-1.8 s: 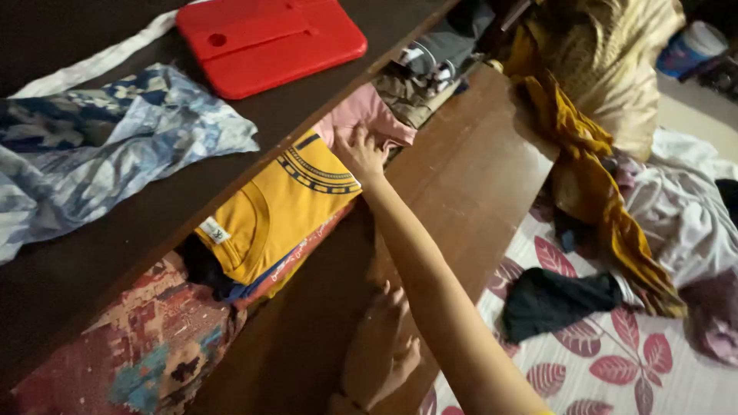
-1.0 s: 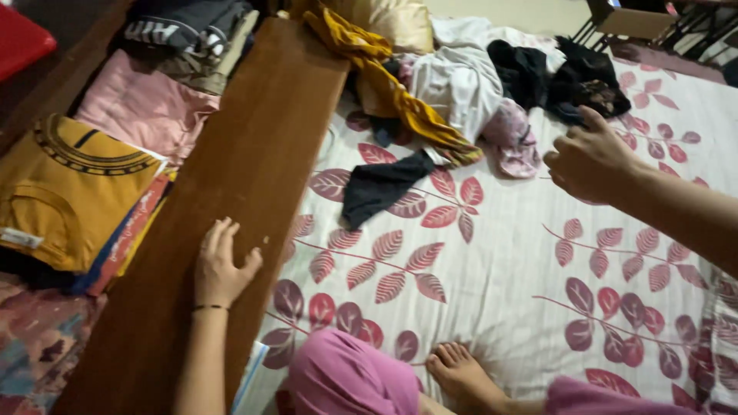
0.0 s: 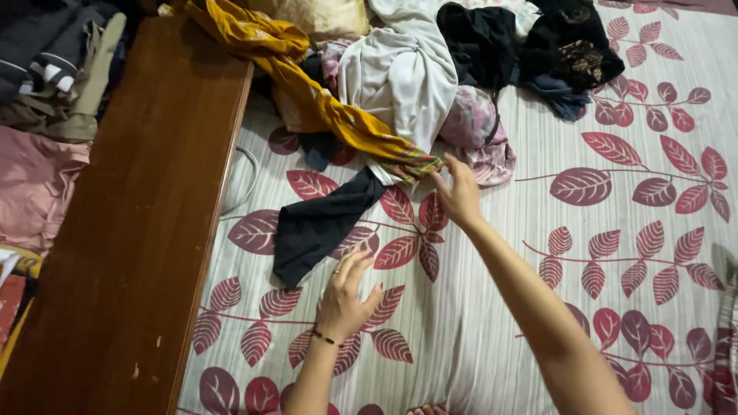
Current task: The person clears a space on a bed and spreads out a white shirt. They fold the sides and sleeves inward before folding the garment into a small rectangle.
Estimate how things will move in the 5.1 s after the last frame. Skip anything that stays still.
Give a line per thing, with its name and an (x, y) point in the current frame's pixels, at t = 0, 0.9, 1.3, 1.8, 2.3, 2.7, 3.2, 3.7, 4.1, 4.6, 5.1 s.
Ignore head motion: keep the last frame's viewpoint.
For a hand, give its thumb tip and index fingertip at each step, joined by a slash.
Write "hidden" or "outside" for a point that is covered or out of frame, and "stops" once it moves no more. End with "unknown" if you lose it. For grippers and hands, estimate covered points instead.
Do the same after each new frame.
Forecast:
white long-sleeved shirt: (400, 78) (371, 114) (365, 177) (377, 288) (370, 314) (572, 149) (413, 246) (427, 240) (395, 233) (360, 265) (382, 300)
mustard yellow patterned garment: (311, 92) (248, 134) stops
left hand: (376, 285)/(369, 257) (374, 281)/(355, 246) (371, 296)/(364, 278) (330, 409)/(318, 358) (226, 261)/(225, 273) (339, 237)/(347, 222) (310, 314)/(323, 302) (338, 325)/(342, 302) (292, 288)/(306, 279) (264, 287)/(220, 282) (397, 369)/(377, 350)
right hand: (434, 175)/(447, 155) (378, 242)/(380, 240) (369, 335)/(368, 310) (418, 279)/(388, 253) (470, 295)/(465, 287) (682, 199)/(690, 205) (535, 308)/(533, 297) (530, 168)/(535, 100) (403, 280)/(404, 244) (395, 337)/(397, 319) (425, 375)/(435, 357)

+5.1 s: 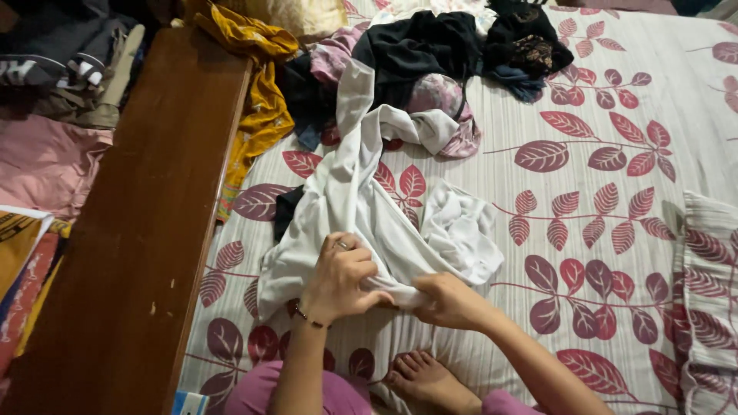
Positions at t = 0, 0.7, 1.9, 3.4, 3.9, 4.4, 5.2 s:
white long-sleeved shirt: (369, 225) (413, 230) (405, 248) (398, 259) (437, 88) (435, 150) (423, 222)
left hand: (386, 295)/(368, 278) (333, 289)/(343, 286) (322, 270)/(315, 261) (318, 333)/(324, 273) (285, 38)/(296, 25) (319, 203)/(326, 206) (338, 278)/(327, 262)
right hand: (414, 310)/(423, 295) (558, 224)/(564, 222) (500, 288)/(521, 267) (524, 307)/(534, 301) (609, 107)/(612, 104) (599, 205)/(597, 194) (603, 266)/(596, 258)

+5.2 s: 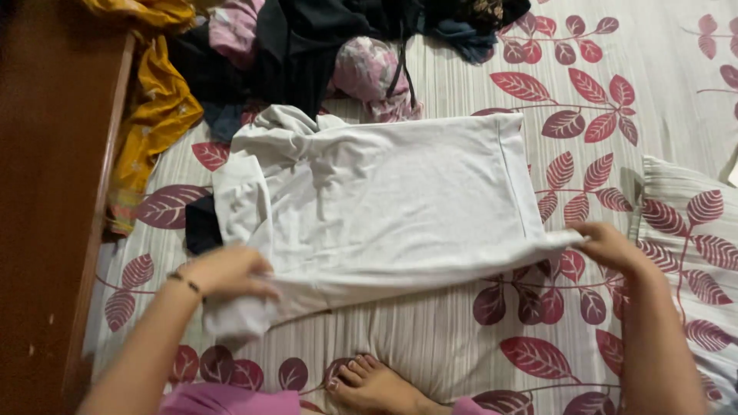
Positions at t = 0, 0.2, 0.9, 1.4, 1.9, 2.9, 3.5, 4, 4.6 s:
white long-sleeved shirt: (375, 213) (377, 209) (374, 200) (374, 202) (378, 195) (350, 218) (345, 233) (330, 230) (335, 229)
left hand: (275, 298)/(265, 275) (283, 243)/(274, 214) (234, 206)/(228, 216) (243, 246)/(229, 236) (238, 276)/(236, 274) (245, 286)/(245, 280) (253, 292)/(244, 268) (248, 275)/(241, 262) (231, 279)/(238, 266)
right hand: (568, 242)/(562, 231) (538, 219)/(543, 218) (538, 222)/(553, 225) (555, 225)/(564, 231) (575, 226)/(573, 235) (370, 272)/(364, 254) (336, 299)/(327, 261) (287, 239)/(285, 229) (394, 185)/(401, 169)

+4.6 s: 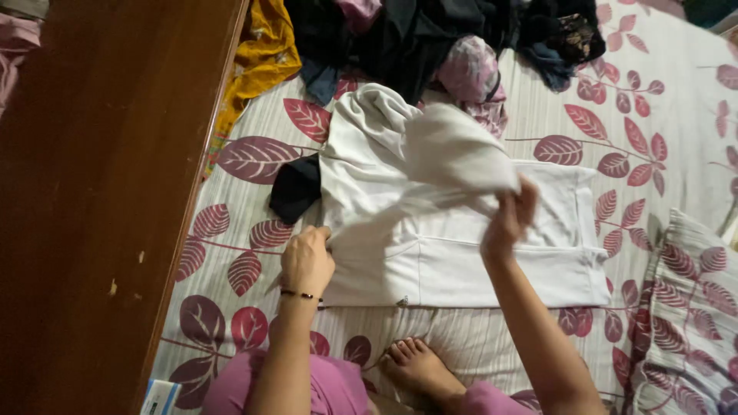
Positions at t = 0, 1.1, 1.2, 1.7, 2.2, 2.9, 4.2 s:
white long-sleeved shirt: (444, 219) (461, 220) (463, 220) (454, 213) (460, 219) stops
left hand: (321, 245)/(328, 234) (339, 260)/(345, 253) (342, 263)/(348, 256) (349, 286)/(354, 284) (370, 279)/(361, 268) (356, 264)/(348, 262) (366, 261)/(372, 249)
right hand: (504, 191)/(513, 178) (594, 255)/(595, 248) (630, 251)/(627, 260) (622, 246)/(616, 246) (515, 234)/(516, 225) (437, 211)/(442, 213) (545, 257)/(554, 243)

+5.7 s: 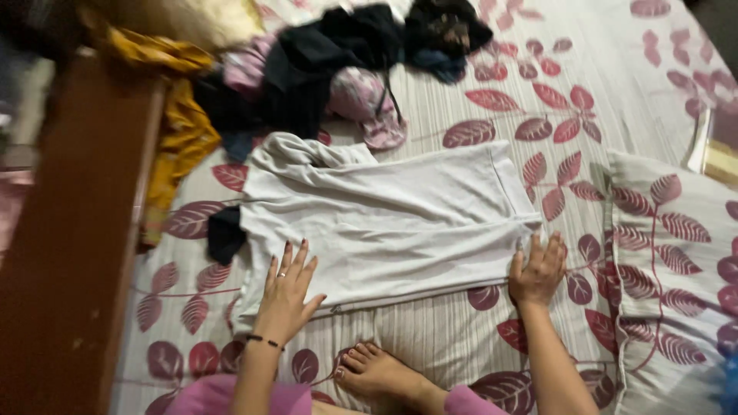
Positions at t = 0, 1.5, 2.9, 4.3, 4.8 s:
white long-sleeved shirt: (381, 225) (330, 197) (335, 220) (326, 219) (316, 225)
left hand: (324, 297)/(316, 255) (267, 199)/(270, 198) (288, 239)/(271, 226) (303, 271)/(285, 230) (279, 242)/(264, 223)
right hand: (518, 252)/(538, 231) (459, 202)/(466, 195) (484, 222)/(478, 208) (441, 259)/(472, 205) (452, 234)/(452, 207)

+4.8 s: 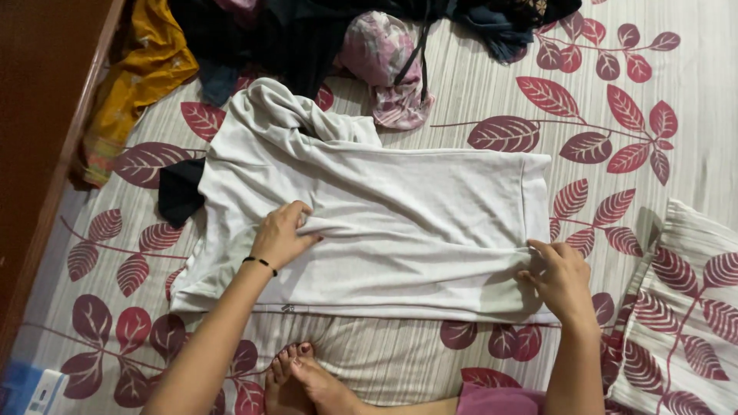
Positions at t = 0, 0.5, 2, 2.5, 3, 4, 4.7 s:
left hand: (319, 235)/(308, 209) (309, 236)/(300, 214) (362, 292)/(366, 240) (359, 282)/(364, 238) (357, 284)/(363, 239) (356, 283)/(362, 236) (335, 244)/(340, 222)
right hand: (521, 274)/(531, 242) (529, 269)/(536, 251) (429, 314)/(422, 290) (415, 312)/(419, 305) (439, 297)/(433, 294) (540, 274)/(547, 262) (497, 242)/(514, 217)

